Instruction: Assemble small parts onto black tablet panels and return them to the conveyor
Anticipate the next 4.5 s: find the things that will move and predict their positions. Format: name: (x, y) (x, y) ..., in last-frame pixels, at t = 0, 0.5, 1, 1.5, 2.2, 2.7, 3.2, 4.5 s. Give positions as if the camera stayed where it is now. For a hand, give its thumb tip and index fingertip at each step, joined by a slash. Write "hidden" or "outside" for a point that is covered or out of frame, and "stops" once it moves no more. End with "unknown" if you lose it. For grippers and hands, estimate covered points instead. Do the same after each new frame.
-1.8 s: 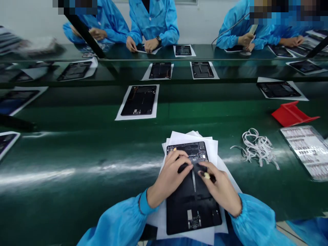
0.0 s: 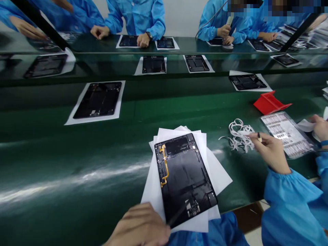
black tweezers with cream tape: (259, 137) (201, 183) (203, 183) (207, 215) (215, 165) (222, 180) (213, 183) (186, 162)
black tablet panel: (184, 179) (184, 179) (184, 179) (184, 179) (184, 179) (187, 176) (173, 180) (178, 179)
white paper sheet: (183, 180) (183, 180) (183, 180) (183, 180) (183, 180) (181, 177) (174, 179) (179, 180)
left hand: (159, 238)/(170, 237) (184, 154)/(184, 155) (183, 153)/(184, 156) (184, 153)/(184, 148) (152, 179)/(152, 181) (144, 183)/(147, 186) (152, 188)/(143, 178) (185, 236)/(187, 199)
right hand: (251, 138)/(251, 143) (204, 177)/(194, 170) (206, 177)/(195, 173) (200, 195)/(200, 201) (211, 163)/(208, 164) (212, 174)/(211, 181) (202, 178)/(206, 178) (189, 161)/(183, 160)

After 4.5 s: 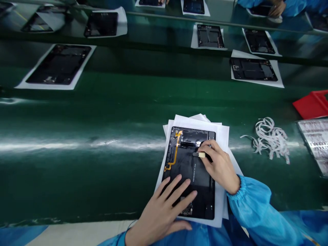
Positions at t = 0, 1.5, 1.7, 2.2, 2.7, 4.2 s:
black tweezers with cream tape: (200, 155) (199, 154) (207, 157) (211, 187) (210, 171) hidden
black tablet panel: (190, 172) (190, 172) (190, 172) (190, 172) (191, 175) (128, 58)
black tablet panel: (254, 69) (254, 69) (254, 69) (254, 69) (254, 69) (217, 58)
white paper sheet: (190, 172) (190, 172) (190, 172) (190, 172) (192, 175) (124, 60)
white paper sheet: (256, 69) (256, 69) (256, 69) (256, 69) (256, 69) (220, 57)
left hand: (189, 226)/(196, 193) (192, 228)/(193, 187) (194, 208)/(195, 170) (160, 159)/(157, 158) (162, 177)/(161, 185) (174, 96)/(176, 96)
right hand: (205, 155)/(197, 152) (201, 152)/(195, 151) (203, 148)/(201, 142) (206, 172)/(202, 164) (202, 160)/(202, 149) (201, 83)/(203, 78)

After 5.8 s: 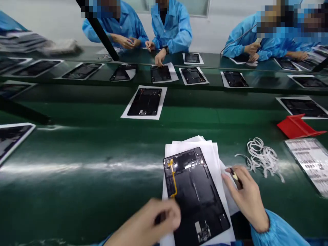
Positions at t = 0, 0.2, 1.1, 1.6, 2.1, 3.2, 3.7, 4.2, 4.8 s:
black tweezers with cream tape: (235, 178) (233, 170) (222, 161) (218, 162) (218, 163) (218, 162) (221, 161) (230, 155) (202, 200)
white backing strip: (195, 190) (195, 190) (195, 190) (195, 190) (195, 190) (195, 190) (195, 190) (195, 190) (192, 196)
left hand: (187, 201)/(186, 207) (200, 168)/(202, 157) (197, 166)/(198, 168) (195, 165)/(197, 168) (195, 165)/(197, 168) (196, 165)/(196, 168) (196, 165)/(197, 166) (190, 171)/(191, 165) (188, 200)/(185, 203)
right hand: (224, 177)/(224, 175) (229, 164)/(221, 170) (208, 161)/(209, 163) (205, 163)/(206, 165) (206, 163)/(206, 166) (207, 164)/(207, 165) (210, 164)/(211, 164) (229, 152)/(220, 156) (199, 196)/(189, 193)

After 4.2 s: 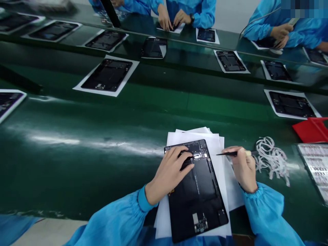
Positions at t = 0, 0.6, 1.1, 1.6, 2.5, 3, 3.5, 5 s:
black tweezers with cream tape: (239, 154) (204, 197) (209, 241) outside outside (227, 209) (304, 168) (208, 205)
white backing strip: (197, 184) (192, 189) (199, 201) (205, 211) (198, 216) (205, 207) (281, 164) hidden
left hand: (192, 163)/(193, 158) (190, 196)/(186, 199) (198, 218)/(202, 222) (202, 230)/(210, 233) unknown
right hand: (238, 150)/(227, 152) (201, 193)/(190, 187) (212, 227)/(198, 211) (225, 245)/(210, 219) (206, 245)/(206, 237) (228, 209)/(221, 211) (286, 163)/(285, 171) (212, 201)/(202, 189)

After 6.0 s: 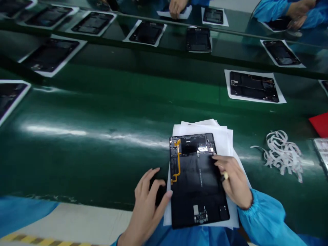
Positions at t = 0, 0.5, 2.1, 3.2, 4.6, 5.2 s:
black tweezers with cream tape: (224, 176) (227, 169) (239, 157) (242, 157) (249, 163) (248, 159)
black tablet panel: (198, 179) (202, 187) (116, 69) stops
black tablet panel: (254, 86) (254, 86) (241, 84) (201, 172) stops
white paper sheet: (199, 178) (202, 185) (117, 68) stops
white paper sheet: (255, 87) (255, 87) (238, 86) (200, 173) stops
left hand: (164, 187)/(164, 186) (175, 190)/(175, 190) (223, 77)/(221, 79) unknown
right hand: (221, 170)/(212, 169) (229, 170)/(228, 167) (239, 155)/(232, 156) (229, 158)/(235, 164) (232, 155)/(232, 157) (231, 153)/(231, 153)

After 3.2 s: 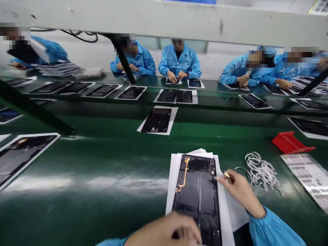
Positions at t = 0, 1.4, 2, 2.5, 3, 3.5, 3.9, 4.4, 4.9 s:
black tweezers with cream tape: (228, 176) (232, 180) (232, 177) (229, 177) (232, 179) (234, 175) (240, 180) (219, 187) (213, 188)
right hand: (217, 178)/(225, 184) (219, 176)/(219, 177) (218, 174)/(219, 174) (216, 175)/(216, 177) (219, 177)/(220, 178) (226, 173)/(226, 175) (236, 174)/(226, 178) (216, 185)/(210, 187) (213, 190)/(206, 187)

